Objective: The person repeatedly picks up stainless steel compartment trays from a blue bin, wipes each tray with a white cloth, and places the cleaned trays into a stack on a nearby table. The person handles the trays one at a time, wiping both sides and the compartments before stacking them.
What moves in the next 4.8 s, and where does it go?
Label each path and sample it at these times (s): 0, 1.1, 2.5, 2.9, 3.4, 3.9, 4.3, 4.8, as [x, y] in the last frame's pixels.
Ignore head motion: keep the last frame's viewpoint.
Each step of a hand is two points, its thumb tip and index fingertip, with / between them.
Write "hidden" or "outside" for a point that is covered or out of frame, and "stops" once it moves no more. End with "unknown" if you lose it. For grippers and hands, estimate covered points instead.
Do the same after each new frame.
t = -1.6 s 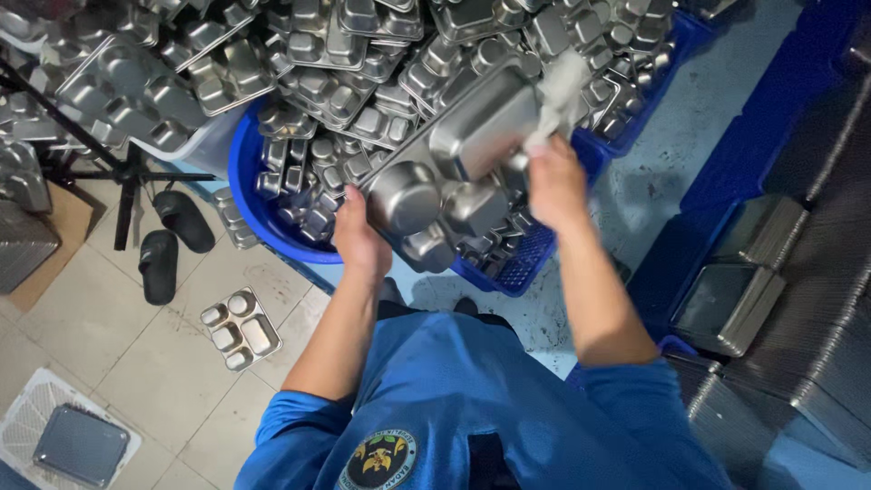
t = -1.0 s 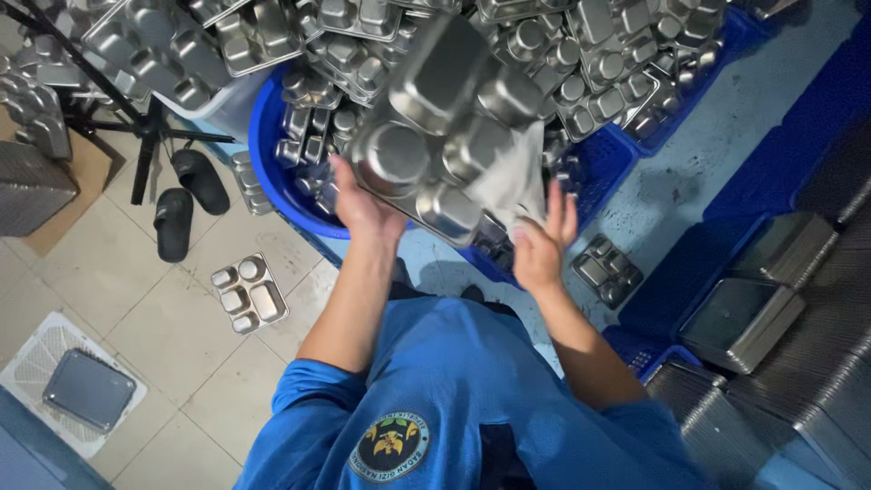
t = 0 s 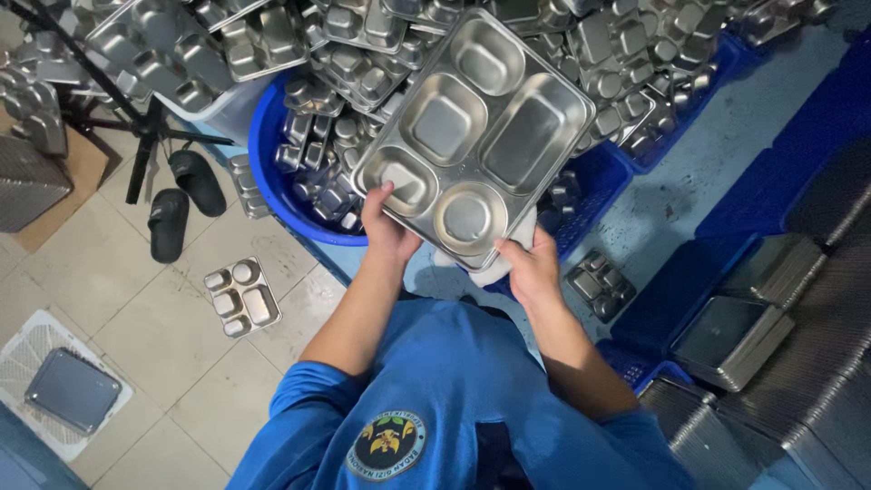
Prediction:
steel compartment tray: [474, 136] [507, 166] [461, 185] [465, 164] [422, 171] [421, 134] [432, 114] [594, 169]
white cloth: [493, 256] [444, 245] [535, 210] [506, 208] [469, 207] [400, 251] [562, 131] [550, 298]
left hand: [385, 181]/[405, 158] [417, 221]/[440, 172] [372, 202]/[392, 167] [381, 208]/[395, 158] [344, 187]/[365, 155] [349, 191]/[351, 135] [343, 147]/[367, 120] [462, 172]/[491, 153]
right hand: [498, 241]/[501, 215] [462, 224]/[462, 195] [576, 214]/[560, 190] [467, 246]/[504, 199] [460, 237]/[464, 208] [407, 241]/[400, 218] [566, 182]/[583, 165] [595, 305]/[584, 272]

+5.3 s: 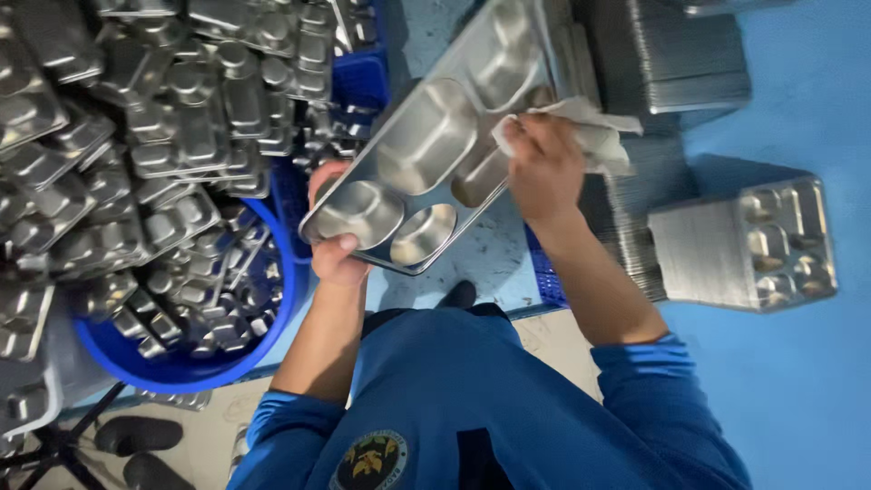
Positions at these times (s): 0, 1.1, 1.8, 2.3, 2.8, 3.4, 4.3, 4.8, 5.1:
steel compartment tray: [438, 147] [475, 87] [533, 78] [606, 96] [638, 127] [645, 137] [738, 203] [824, 216] [824, 216]
white cloth: [578, 133] [623, 172] [563, 167] [626, 168] [518, 242] [550, 206] [670, 307] [694, 278] [657, 240]
left hand: [340, 239]/[338, 166] [342, 150]/[358, 103] [403, 153]/[424, 76] [467, 149]/[492, 88] [486, 163]/[525, 110] [499, 173]/[535, 117] [597, 228]/[610, 208] [647, 254]/[666, 208] [610, 236]/[620, 211]
right hand: [521, 156]/[516, 137] [639, 150]/[666, 128] [491, 208]/[520, 149] [524, 207]/[567, 154] [539, 222]/[552, 188] [544, 213]/[570, 190] [694, 286]/[698, 283] [702, 296]/[718, 282] [660, 283]/[673, 230]

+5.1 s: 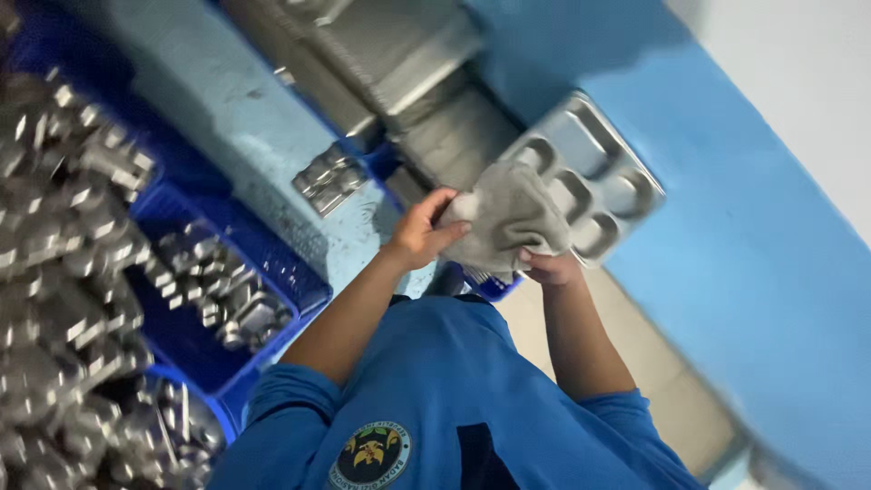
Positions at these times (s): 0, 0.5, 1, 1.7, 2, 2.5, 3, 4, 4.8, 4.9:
white cloth: [506, 220] [321, 286] [170, 459] outside outside outside outside outside outside outside
steel compartment tray: hidden hidden [133, 360] [133, 360] [133, 360] [133, 360] [133, 360] [133, 360] outside outside
left hand: [466, 235]/[467, 207] [292, 324]/[299, 308] [167, 489]/[116, 468] outside outside outside outside outside outside outside
right hand: [524, 260]/[517, 205] [335, 320]/[313, 275] [201, 444]/[181, 415] outside outside outside outside outside outside outside

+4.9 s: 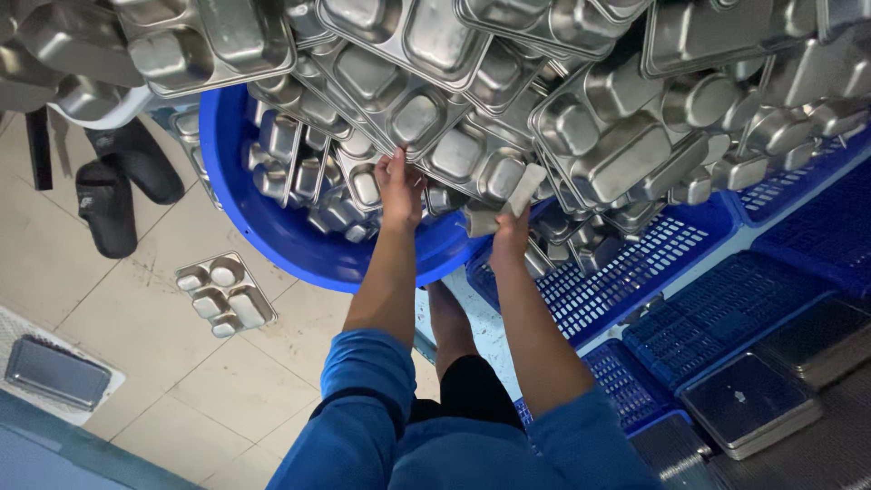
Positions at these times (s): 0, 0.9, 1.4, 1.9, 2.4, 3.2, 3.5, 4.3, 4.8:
white cloth: [504, 204] [448, 255] [504, 221] [658, 159] [589, 178] [616, 229] [656, 235] [783, 385] [782, 463]
steel compartment tray: [637, 122] [637, 122] [637, 122] [585, 114] [517, 147] [480, 179] [500, 199] [501, 193] [513, 185]
steel compartment tray: [482, 150] [479, 178] [472, 150] stops
left hand: [396, 151]/[390, 153] [391, 170]/[388, 166] [406, 184]/[389, 181] [501, 157]/[493, 148] [469, 178]/[484, 169] [440, 224]/[455, 208] [443, 257]/[460, 242] [454, 417]/[458, 363] [498, 445]/[471, 387]
right hand: [501, 215]/[520, 190] [474, 248]/[471, 232] [517, 228]/[516, 218] [622, 171]/[644, 157] [580, 193]/[589, 180] [632, 231]/[621, 220] [680, 247]/[653, 222] [780, 421]/[756, 363] outside/[726, 431]

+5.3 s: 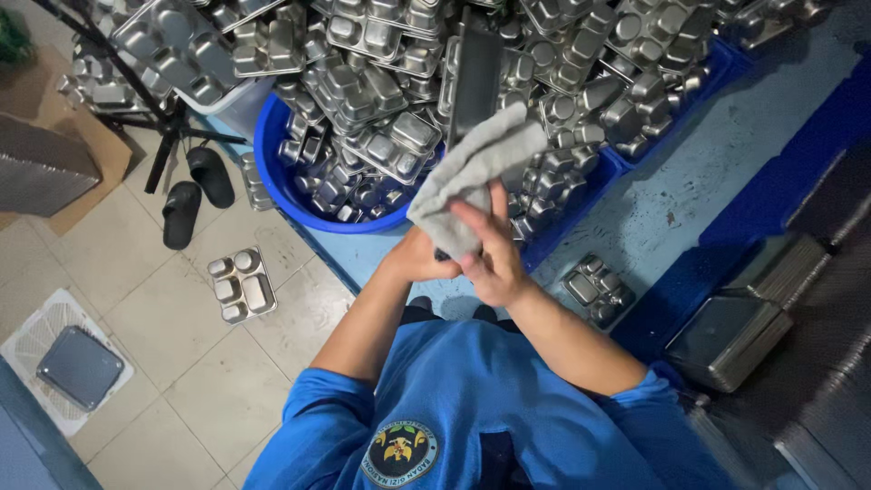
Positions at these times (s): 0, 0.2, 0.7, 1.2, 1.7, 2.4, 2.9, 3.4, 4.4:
white cloth: [470, 177] [541, 84] [423, 196] [515, 190] [472, 233] [492, 180] [566, 165] [462, 263] [523, 224]
steel compartment tray: [470, 116] [483, 217] [396, 135] [417, 141] [419, 141] [430, 133] [446, 159] [419, 111] [470, 153]
left hand: [472, 271]/[475, 176] [462, 316]/[473, 209] [379, 224]/[384, 172] [393, 249]/[390, 147] [360, 231]/[367, 166] [351, 226]/[362, 147] [356, 215]/[388, 156] [308, 198]/[324, 123] [468, 280]/[518, 201]
right hand: [469, 254]/[460, 200] [526, 136]/[525, 92] [417, 257]/[423, 204] [504, 221]/[510, 192] [505, 248]/[503, 225] [467, 216]/[516, 177] [530, 167]/[534, 155] [488, 273]/[484, 239] [517, 211]/[510, 186]

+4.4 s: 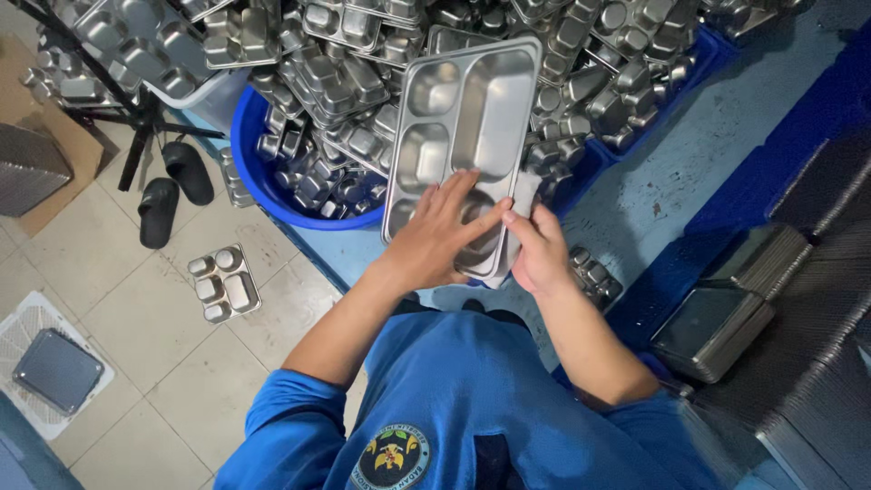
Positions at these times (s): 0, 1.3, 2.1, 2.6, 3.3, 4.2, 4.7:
white cloth: [517, 225] [508, 188] [607, 168] [516, 278] [703, 299] outside outside
steel compartment tray: [463, 157] [460, 150] [496, 198] [516, 204] [588, 182] outside outside
left hand: [464, 282]/[511, 200] [385, 211]/[398, 169] [417, 234]/[443, 172] [455, 234]/[468, 170] [471, 190]/[492, 160] outside outside/[818, 485]
right hand: [511, 212]/[502, 188] [476, 216]/[493, 187] [594, 194]/[627, 160] [518, 269]/[529, 240] [773, 325]/[746, 284] outside outside

